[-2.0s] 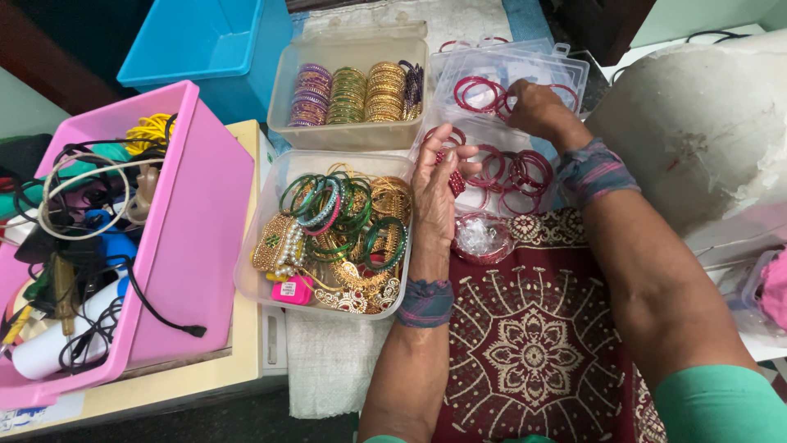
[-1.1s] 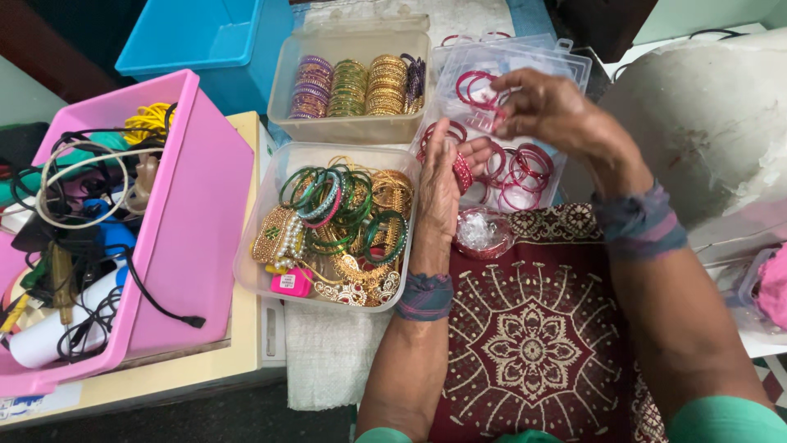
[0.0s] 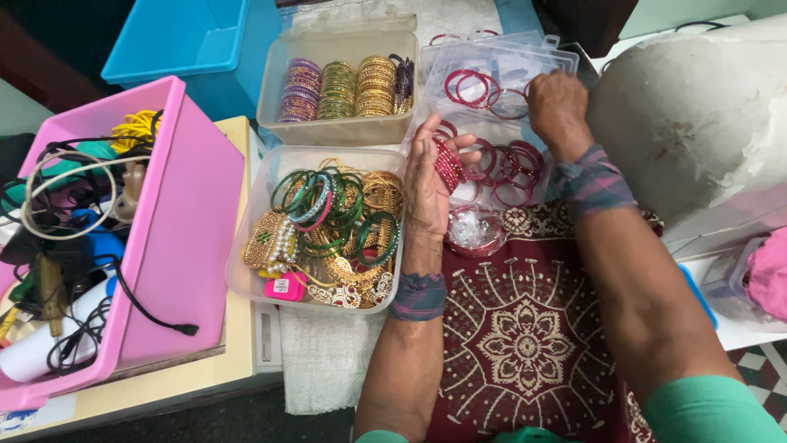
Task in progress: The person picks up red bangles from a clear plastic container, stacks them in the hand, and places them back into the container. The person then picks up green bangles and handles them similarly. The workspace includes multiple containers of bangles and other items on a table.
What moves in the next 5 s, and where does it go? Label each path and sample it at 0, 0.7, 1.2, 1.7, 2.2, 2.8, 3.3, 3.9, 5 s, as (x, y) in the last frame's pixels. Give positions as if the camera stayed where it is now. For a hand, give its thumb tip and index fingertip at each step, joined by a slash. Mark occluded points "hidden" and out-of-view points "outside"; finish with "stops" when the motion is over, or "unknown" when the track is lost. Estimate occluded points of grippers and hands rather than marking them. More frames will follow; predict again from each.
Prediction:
small bunch of red bangles: (472, 87) (472, 87) (472, 87) (472, 87) (460, 81) (462, 84) (470, 68) (475, 126) hidden
left hand: (425, 140)/(437, 115) (425, 142)/(437, 118) (427, 141)/(440, 118) (426, 141)/(439, 120) (425, 142)/(437, 120) (430, 143)/(441, 124) (431, 144)/(440, 123) (404, 146)/(426, 116) (426, 144)/(430, 117)
right hand: (538, 95)/(542, 96) (535, 98)/(539, 98) (528, 96)/(532, 93) (527, 100)/(536, 93) (472, 99)/(476, 94) (470, 101)/(476, 97) (474, 75)/(483, 81) (475, 145)/(475, 152) (491, 97)/(493, 96)

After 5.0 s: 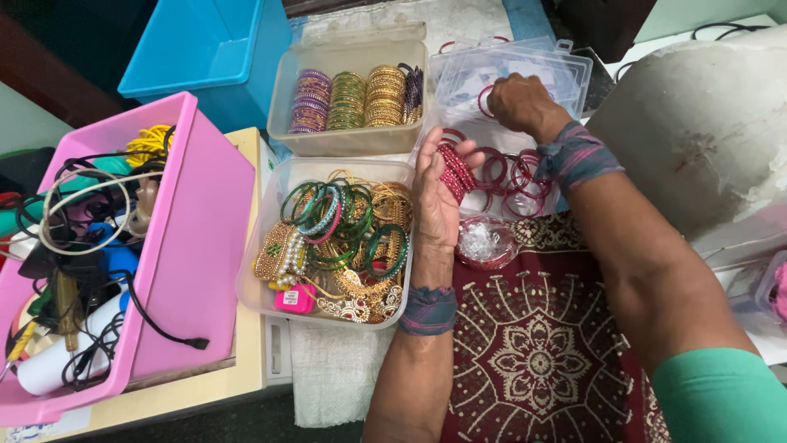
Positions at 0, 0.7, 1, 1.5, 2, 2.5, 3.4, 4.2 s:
stack of red dotted bangles: (455, 172) (456, 176) (458, 174) (459, 176) (457, 170) (472, 166) (494, 185) (494, 183)
single red bangle: (492, 101) (488, 86) (489, 92) (491, 106) (495, 125) hidden hidden hidden
thin dark red bangle: (528, 117) (528, 117) (528, 117) (517, 127) (507, 138) hidden hidden hidden
left hand: (436, 155)/(440, 128) (439, 156)/(443, 131) (442, 158)/(445, 131) (445, 158)/(451, 132) (425, 154)/(443, 126) (430, 158)/(459, 125) (440, 166)/(496, 139) (450, 158)/(489, 134)
right hand: (502, 106)/(504, 104) (493, 101)/(496, 94) (537, 101)/(544, 94) (527, 113)/(539, 109) (513, 139)/(511, 148) (495, 183)/(493, 182) (493, 218)/(486, 147) (494, 207)/(489, 147)

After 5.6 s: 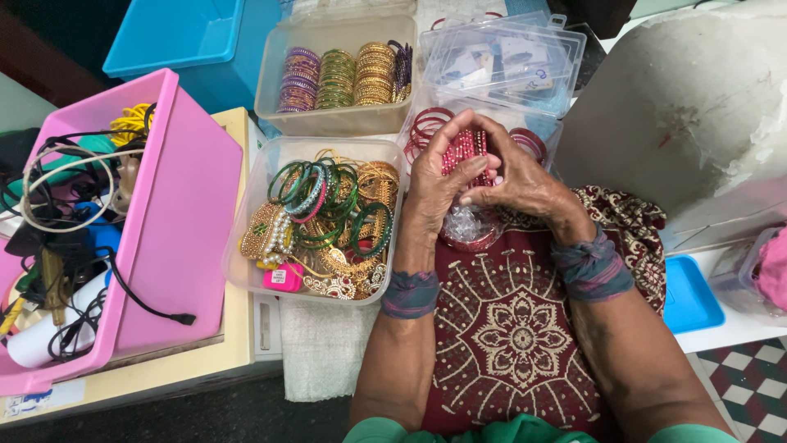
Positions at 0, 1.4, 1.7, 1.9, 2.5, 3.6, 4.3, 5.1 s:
stack of red dotted bangles: (466, 158) (435, 146) (432, 147) (437, 146) (471, 163) (462, 157) (448, 160) (451, 159)
left hand: (485, 161)/(470, 116) (457, 144)/(441, 112) (451, 141)/(435, 113) (456, 142)/(446, 114) (479, 161)/(476, 125) (440, 139)/(449, 117) (446, 142)/(440, 117) (438, 138)/(445, 116)
right hand: (463, 207)/(473, 117) (508, 132)/(498, 133) (531, 117)/(521, 127) (513, 134)/(506, 145) (498, 156)/(491, 136) (484, 164)/(485, 171) (523, 126)/(512, 127) (515, 139)/(515, 134)

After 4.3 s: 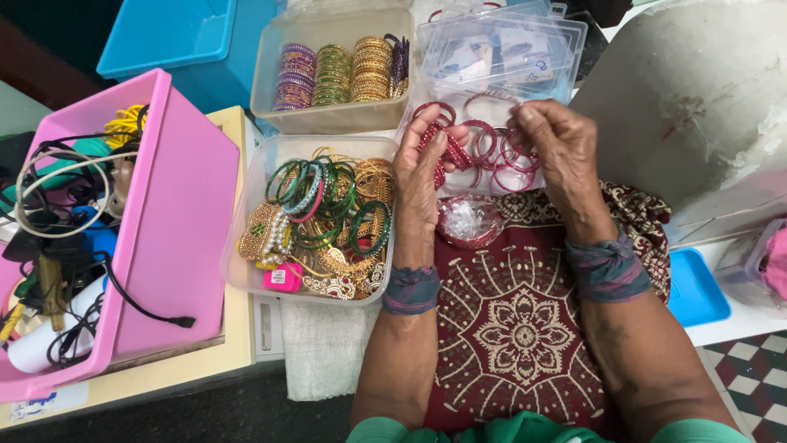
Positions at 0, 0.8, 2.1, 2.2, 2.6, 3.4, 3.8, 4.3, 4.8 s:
stack of red dotted bangles: (446, 153) (449, 151) (459, 152) (459, 153) (464, 153) (471, 153) (473, 148) (481, 146) (449, 149)
left hand: (443, 133)/(437, 108) (435, 130)/(442, 107) (424, 125)/(460, 106) (424, 127)/(461, 105) (415, 128)/(454, 104) (395, 136)/(453, 98) (411, 131)/(439, 98) (458, 138)/(457, 108) (430, 129)/(429, 104)
right hand: (522, 116)/(511, 117) (515, 129)/(514, 124) (479, 163)/(470, 164) (481, 164)/(472, 163) (484, 151)/(471, 148) (464, 173)/(455, 157) (463, 173)/(461, 162) (465, 173)/(463, 144) (490, 148)/(482, 146)

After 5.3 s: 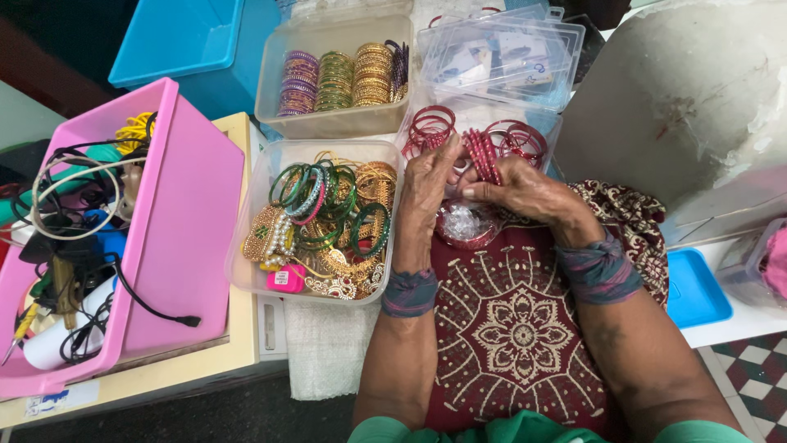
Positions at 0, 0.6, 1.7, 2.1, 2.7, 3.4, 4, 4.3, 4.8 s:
stack of red dotted bangles: (478, 158) (479, 149) (492, 148) (496, 131) (476, 143) (466, 128) (497, 127) (541, 106) (479, 133)
left hand: (450, 144)/(461, 152) (478, 163)/(477, 168) (507, 175)/(496, 165) (442, 136)/(460, 141) (477, 158)/(476, 159) (478, 154)/(478, 155) (495, 169)/(491, 161) (433, 140)/(432, 116) (456, 143)/(466, 149)
right hand: (467, 192)/(468, 196) (464, 198)/(462, 170) (504, 137)/(497, 146) (488, 148)/(480, 153) (465, 191)/(460, 175) (499, 140)/(484, 138) (507, 131)/(497, 137) (530, 112)/(519, 118) (473, 175)/(484, 175)

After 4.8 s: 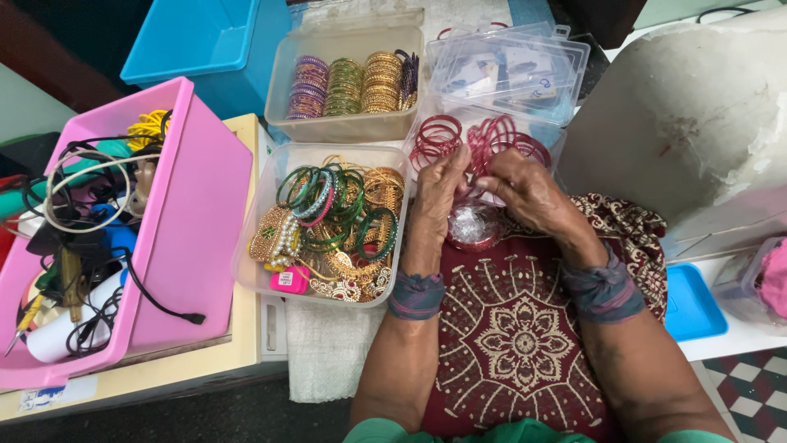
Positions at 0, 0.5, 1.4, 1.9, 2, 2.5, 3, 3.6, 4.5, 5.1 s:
stack of red dotted bangles: (487, 143) (482, 145) (497, 137) (477, 149) (477, 150) (475, 142) (495, 147) (492, 143) (496, 151) (523, 136)
left hand: (464, 151)/(473, 157) (481, 165)/(483, 162) (503, 184)/(497, 170) (464, 148)/(473, 151) (469, 158)/(480, 159) (487, 168)/(456, 138) (514, 190)/(495, 175) (459, 147)/(478, 151) (513, 189)/(502, 172) (448, 144)/(449, 127)
right hand: (479, 183)/(490, 184) (483, 192)/(477, 181) (513, 150)/(505, 150) (481, 185)/(484, 186) (480, 190)/(483, 186) (507, 159)/(495, 155) (515, 153)/(506, 155) (488, 178)/(488, 170) (529, 136)/(511, 143) (512, 155)/(529, 168)

